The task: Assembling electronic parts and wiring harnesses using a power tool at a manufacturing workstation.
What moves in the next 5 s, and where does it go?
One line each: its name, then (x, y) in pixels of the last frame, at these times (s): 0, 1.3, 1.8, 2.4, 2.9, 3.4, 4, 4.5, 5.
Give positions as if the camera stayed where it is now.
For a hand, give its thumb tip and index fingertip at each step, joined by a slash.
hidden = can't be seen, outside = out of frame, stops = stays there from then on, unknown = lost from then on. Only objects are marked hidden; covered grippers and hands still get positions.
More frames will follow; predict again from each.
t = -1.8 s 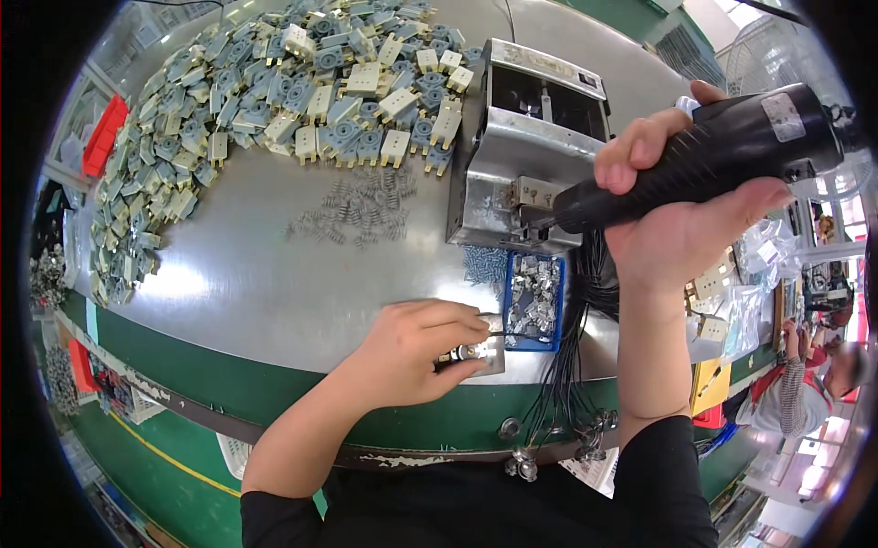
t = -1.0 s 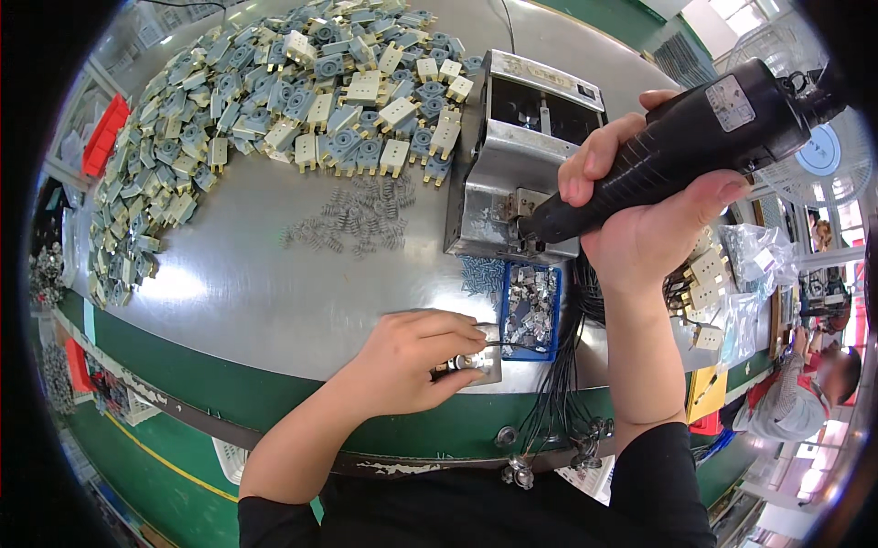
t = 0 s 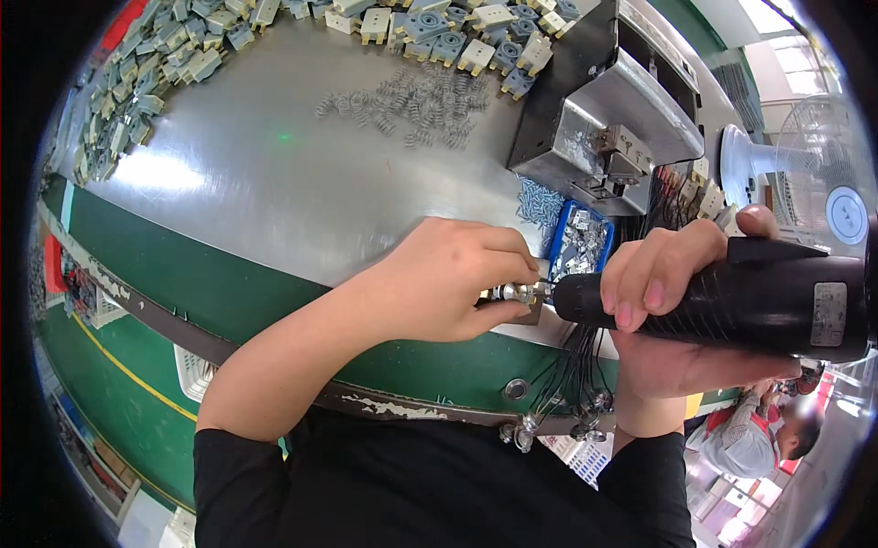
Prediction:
black electric screwdriver: (720, 301) (704, 329) (697, 335) (694, 338) (687, 352) (664, 376) (688, 339) (689, 331) (714, 323)
right hand: (798, 413)/(753, 174) (773, 449)/(762, 177) (769, 457)/(790, 198) (767, 463)/(789, 203) (744, 480)/(779, 212) (682, 523)/(791, 297) (752, 471)/(788, 215) (771, 454)/(771, 183) (803, 446)/(817, 202)

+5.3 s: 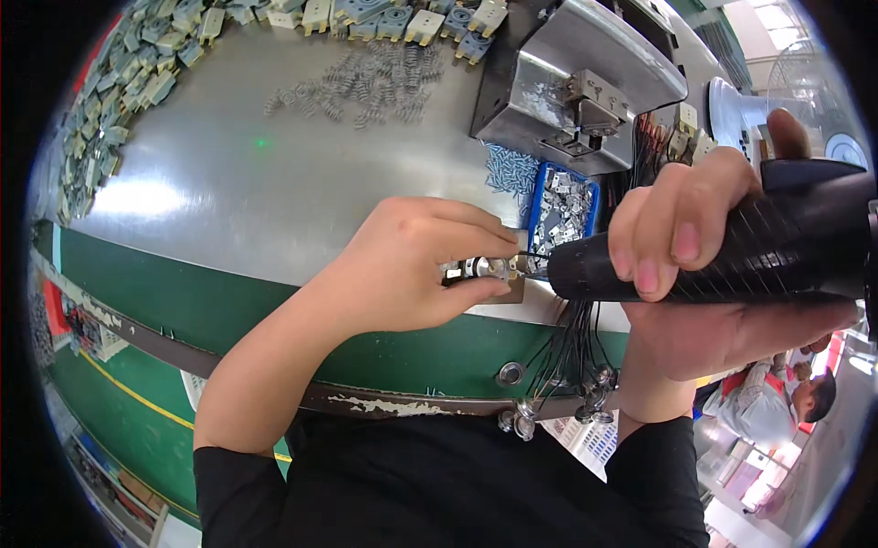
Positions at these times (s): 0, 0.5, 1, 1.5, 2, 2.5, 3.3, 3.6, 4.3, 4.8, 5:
black electric screwdriver: (720, 253) (714, 217) (704, 234) (691, 255) (697, 261) (702, 253) (713, 242) (716, 240) (718, 261) (669, 292) (659, 300)
right hand: (848, 408)/(780, 82) (854, 369)/(732, 57) unknown

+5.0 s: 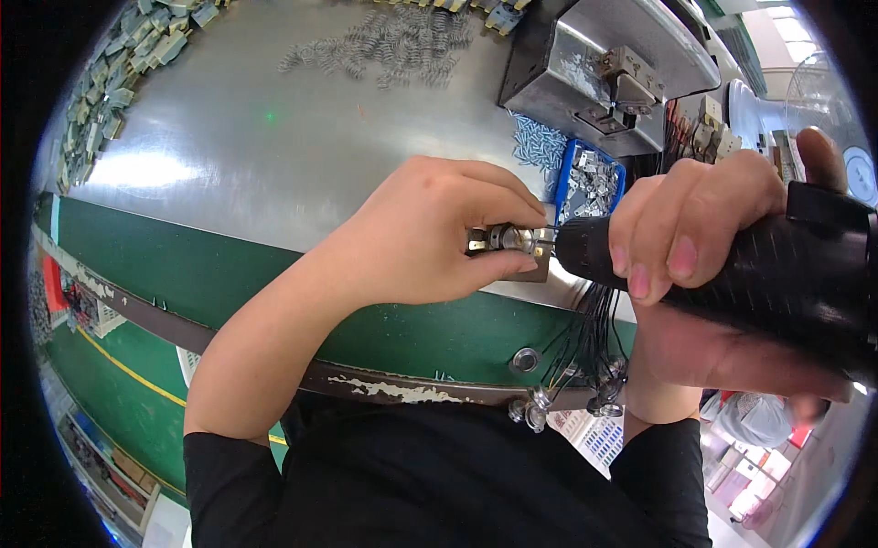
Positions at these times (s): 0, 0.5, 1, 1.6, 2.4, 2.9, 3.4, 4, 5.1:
black electric screwdriver: (727, 267) (730, 292) (750, 301) (811, 123) (814, 84) (804, 172) (748, 197) (751, 231) (799, 259)
left hand: (522, 264)/(534, 225) (523, 261)/(535, 224) (516, 263)/(527, 230) (502, 269)/(525, 231) (501, 269)/(526, 227) (519, 267)/(525, 226) stops

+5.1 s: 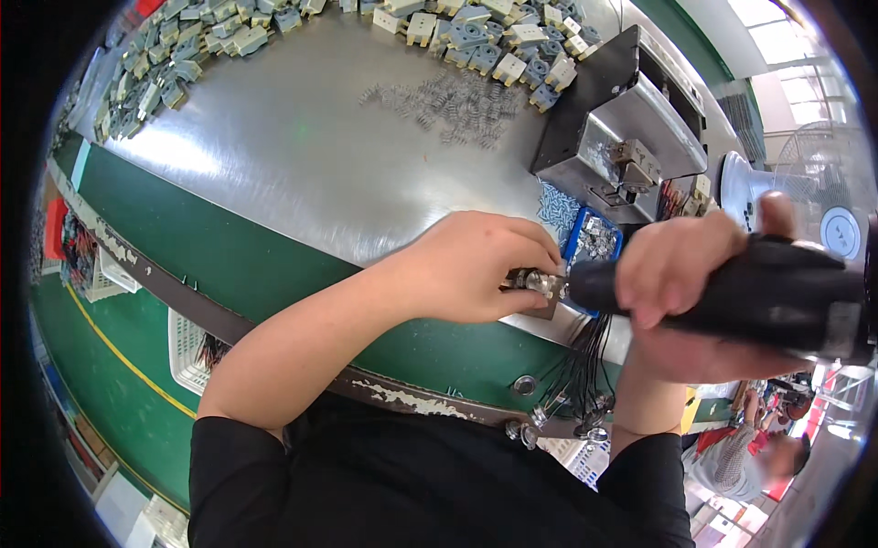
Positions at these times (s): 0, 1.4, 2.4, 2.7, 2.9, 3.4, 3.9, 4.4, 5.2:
black electric screwdriver: (727, 295) (785, 219) stops
round metal component with black wire: (535, 281) (539, 286) (534, 428) (533, 431) (539, 432) hidden hidden hidden hidden
round metal component with black wire: hidden hidden hidden hidden hidden hidden hidden (554, 239) (528, 310)
left hand: (535, 304)/(545, 272) (542, 305)/(540, 279) (519, 426)/(547, 407) (520, 431)/(533, 411) (529, 436)/(545, 414) (573, 430)/(609, 366) (594, 457)/(618, 420) (559, 251)/(561, 234) (544, 315)/(553, 289)
right hand: (816, 391)/(776, 152) (546, 312)/(563, 275) (691, 324)/(717, 317) (601, 350)/(612, 339) (641, 340)/(637, 321) (667, 341)/(631, 329) (754, 359)/(747, 358) (624, 318)/(631, 254) (575, 328)/(570, 313)

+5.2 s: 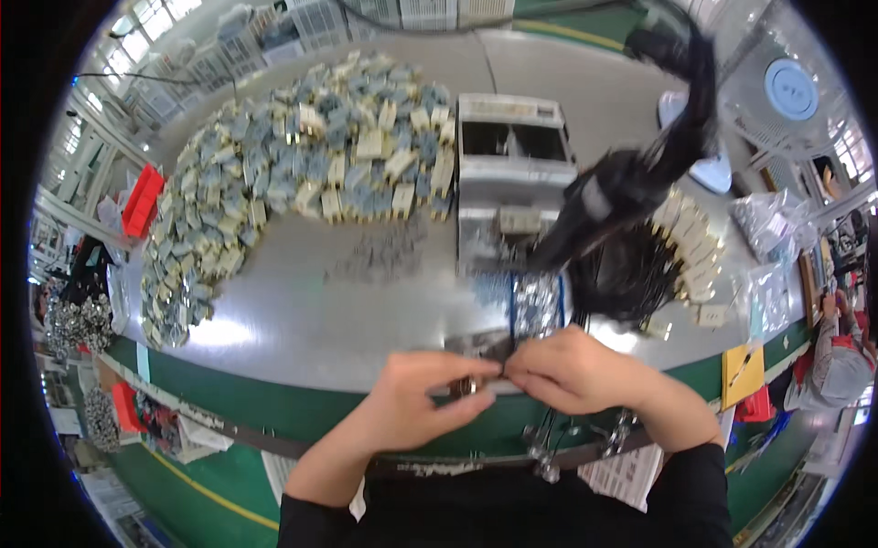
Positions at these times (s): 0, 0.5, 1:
round metal component with black wire: (469, 386) (506, 385) (521, 383)
left hand: (480, 386)/(484, 364) (504, 385)/(526, 370) (516, 391)/(541, 364)
right hand: (517, 384)/(510, 373) (527, 381)/(529, 377) (536, 380)/(541, 374)

